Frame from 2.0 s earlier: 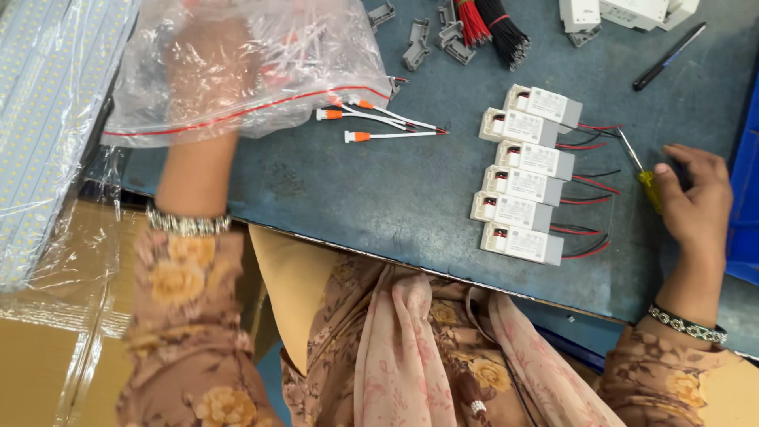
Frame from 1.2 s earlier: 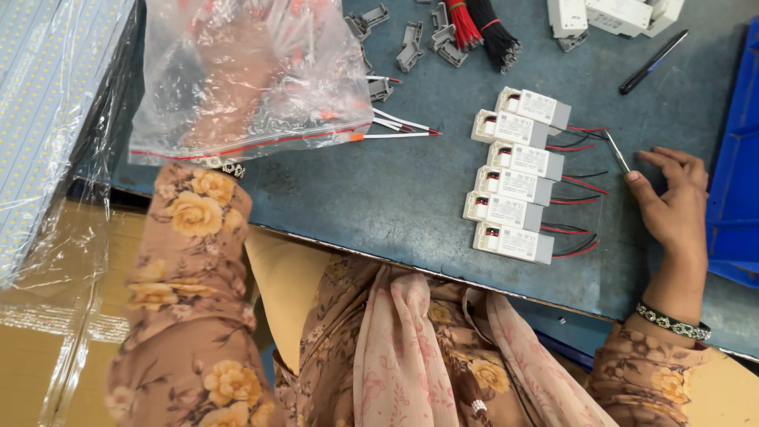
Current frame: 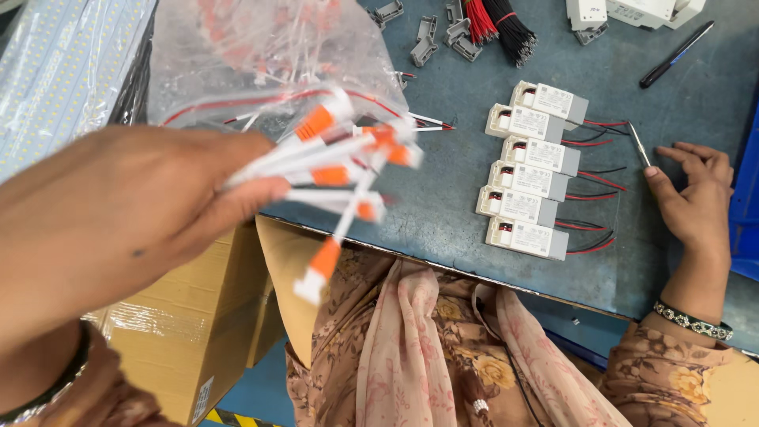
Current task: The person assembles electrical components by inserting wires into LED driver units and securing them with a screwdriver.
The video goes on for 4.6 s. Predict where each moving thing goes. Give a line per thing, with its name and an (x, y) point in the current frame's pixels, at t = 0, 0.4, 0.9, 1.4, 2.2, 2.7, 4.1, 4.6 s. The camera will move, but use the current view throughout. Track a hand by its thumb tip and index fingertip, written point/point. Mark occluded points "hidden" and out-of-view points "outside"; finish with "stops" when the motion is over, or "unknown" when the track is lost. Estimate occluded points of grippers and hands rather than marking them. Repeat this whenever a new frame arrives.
clear zip bag of connector cables: (270, 65) (269, 65) (305, 131) stops
bunch of white cables with orange connectors: (326, 166) (419, 107) stops
single white cable with orange connector: (417, 129) (417, 129) (417, 129) (428, 148) (444, 174) (459, 178) (462, 204) (439, 199)
yellow-handled screwdriver: (649, 168) (649, 168) (648, 163) (715, 165) (554, 173) (543, 185) (538, 202) (563, 153)
left hand: (271, 195)/(245, 189) (421, 140)/(418, 147) (402, 160)/(396, 139) (479, 144)/(471, 138) (493, 206)/(484, 199) (479, 209)/(474, 202) (486, 232)/(481, 237) (481, 224)/(470, 223)
right hand: (647, 177)/(660, 158) (641, 179)/(654, 161) (641, 184)/(653, 174) (682, 185)/(697, 181) (513, 213)/(517, 209) (507, 218)/(506, 211) (502, 237)/(500, 229) (586, 212)/(572, 190)

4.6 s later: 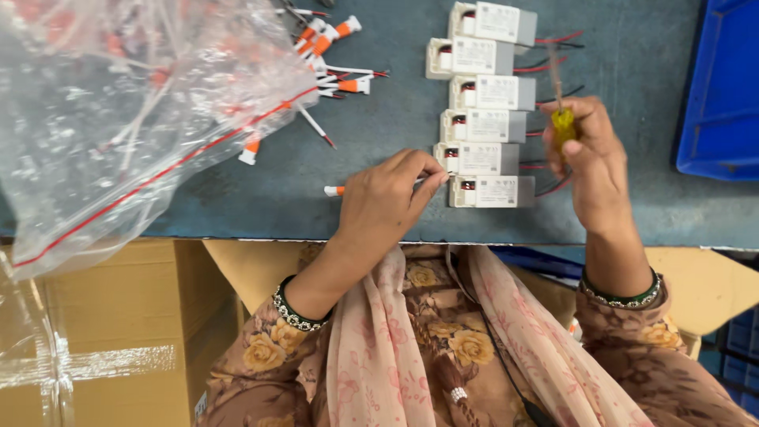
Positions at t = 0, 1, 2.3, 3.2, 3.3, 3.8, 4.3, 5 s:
single white cable with orange connector: (385, 185) (393, 196) (396, 196) (397, 199) (397, 199) (391, 199) (394, 213) hidden
yellow-handled screwdriver: (561, 113) (531, 183) (515, 210) (526, 195) (523, 196) (507, 191) stops
left hand: (448, 179)/(434, 177) (457, 191)/(443, 188) (460, 192)/(448, 188) (455, 199)/(448, 194) stops
right hand: (574, 145)/(559, 118) (552, 190)/(596, 158) (520, 209)/(559, 213) (551, 200)/(588, 184) (546, 201)/(583, 186) (514, 190)/(545, 177) (520, 200)/(560, 189) (517, 200)/(556, 188)

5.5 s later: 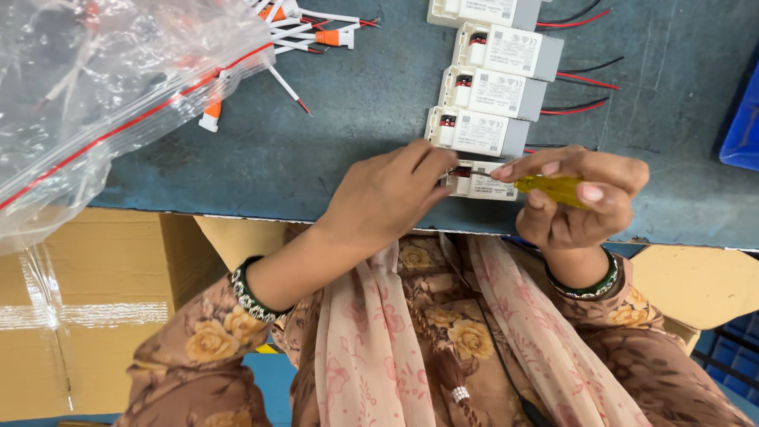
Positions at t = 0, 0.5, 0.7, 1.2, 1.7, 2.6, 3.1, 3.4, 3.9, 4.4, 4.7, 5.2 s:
single white cable with orange connector: hidden (387, 186) (387, 190) (393, 174) (393, 182) (399, 181) (394, 188) (401, 196) (401, 194) (400, 193) (399, 191) (392, 182)
yellow-handled screwdriver: (528, 183) (528, 180) (527, 184) (530, 187) (533, 188) (531, 200) (567, 170) (517, 194) (518, 193) (570, 176) (562, 182) (556, 185)
left hand: (443, 188)/(446, 167) (435, 190)/(447, 172) (441, 189)/(447, 174) (448, 186)/(445, 183) (454, 181)/(448, 169) (455, 186)/(454, 183) (454, 183)/(449, 177) (461, 194)/(456, 183) (463, 195)/(455, 183) (459, 184)/(453, 177) stops
right hand: (537, 190)/(585, 177) (541, 186)/(588, 171) (544, 190)/(589, 175) (551, 189)/(595, 182) (550, 189)/(598, 184) (546, 200)/(592, 204) (538, 179)/(533, 149) (493, 188)/(489, 173) (490, 187)/(496, 180) (741, 167)/(633, 207) (671, 158)/(597, 202) (654, 171)/(597, 208)

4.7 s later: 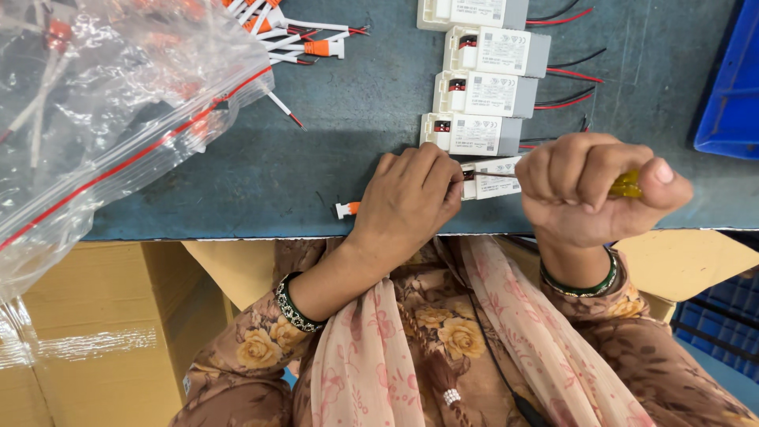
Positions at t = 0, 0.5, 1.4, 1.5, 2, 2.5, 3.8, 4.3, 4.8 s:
single white cable with orange connector: (396, 196) (388, 188) (390, 185) (390, 184) (391, 184) (392, 185) (391, 188) (395, 188) (394, 176)
right hand: (664, 154)/(593, 199) (649, 167)/(593, 205) (655, 162)/(575, 202) (647, 168)/(571, 204) (644, 174)/(570, 208) (639, 174)/(564, 209) (643, 174)/(568, 208) (644, 170)/(568, 207) (650, 169)/(575, 207)

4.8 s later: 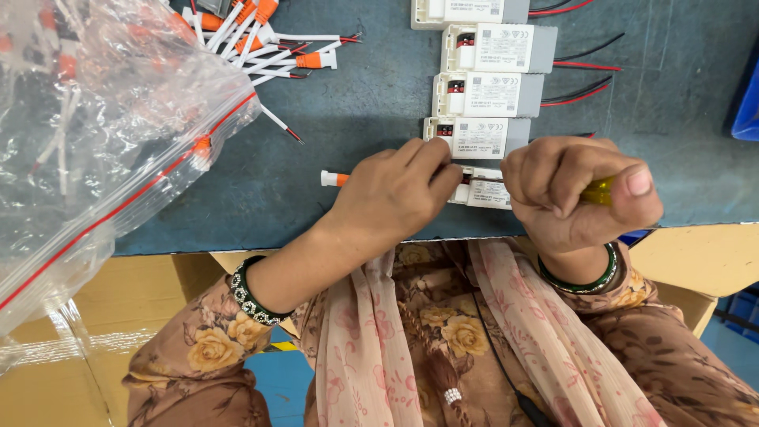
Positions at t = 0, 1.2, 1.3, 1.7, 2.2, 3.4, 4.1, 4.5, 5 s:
single white cable with orange connector: (384, 179) (388, 183) (389, 183) (391, 184) (390, 182) (390, 198) stops
yellow-handled screwdriver: (543, 186) (517, 184) (517, 183) (515, 178) (643, 189) (545, 191) stops
left hand: (441, 183)/(442, 178) (455, 185)/(448, 175) (456, 185)/(449, 174) (460, 187)/(451, 176) (454, 182)/(449, 175) (458, 189)/(455, 171) (443, 190)/(448, 176) (452, 183)/(446, 173) (454, 182)/(449, 176)
right hand: (651, 167)/(574, 207) (480, 181)/(477, 165) (479, 183)/(477, 167) (484, 182)/(487, 169) outside/(648, 210) (633, 166)/(571, 207) (632, 174)/(568, 213) (626, 175)/(564, 218) (620, 172)/(563, 215)

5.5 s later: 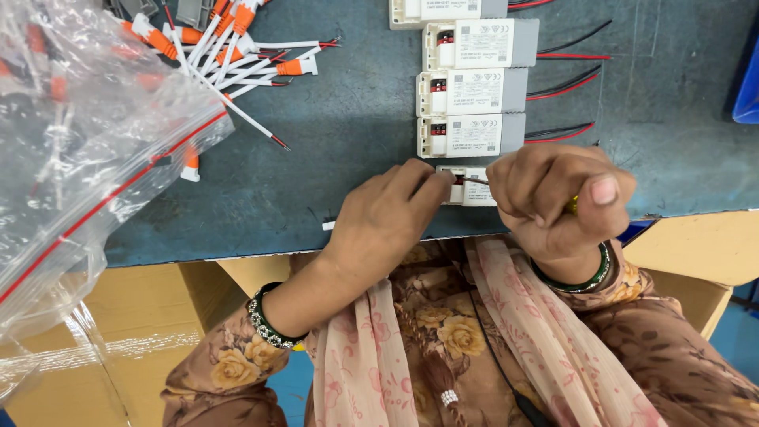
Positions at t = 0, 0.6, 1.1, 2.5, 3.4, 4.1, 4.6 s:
yellow-handled screwdriver: (529, 195) (527, 198) (532, 195) (523, 208) (525, 212) (564, 187) (537, 198)
left hand: (430, 202)/(441, 180) (445, 197)/(439, 182) (439, 199)/(447, 177) (426, 200)/(438, 180) (447, 196)/(436, 189) (426, 208)/(444, 188) (429, 208)/(443, 184)
right hand: (606, 179)/(553, 219) (602, 181)/(553, 221) (612, 175)/(556, 217) (481, 211)/(490, 169) (484, 214)/(489, 176) (729, 179)/(611, 205) (653, 191)/(567, 222)

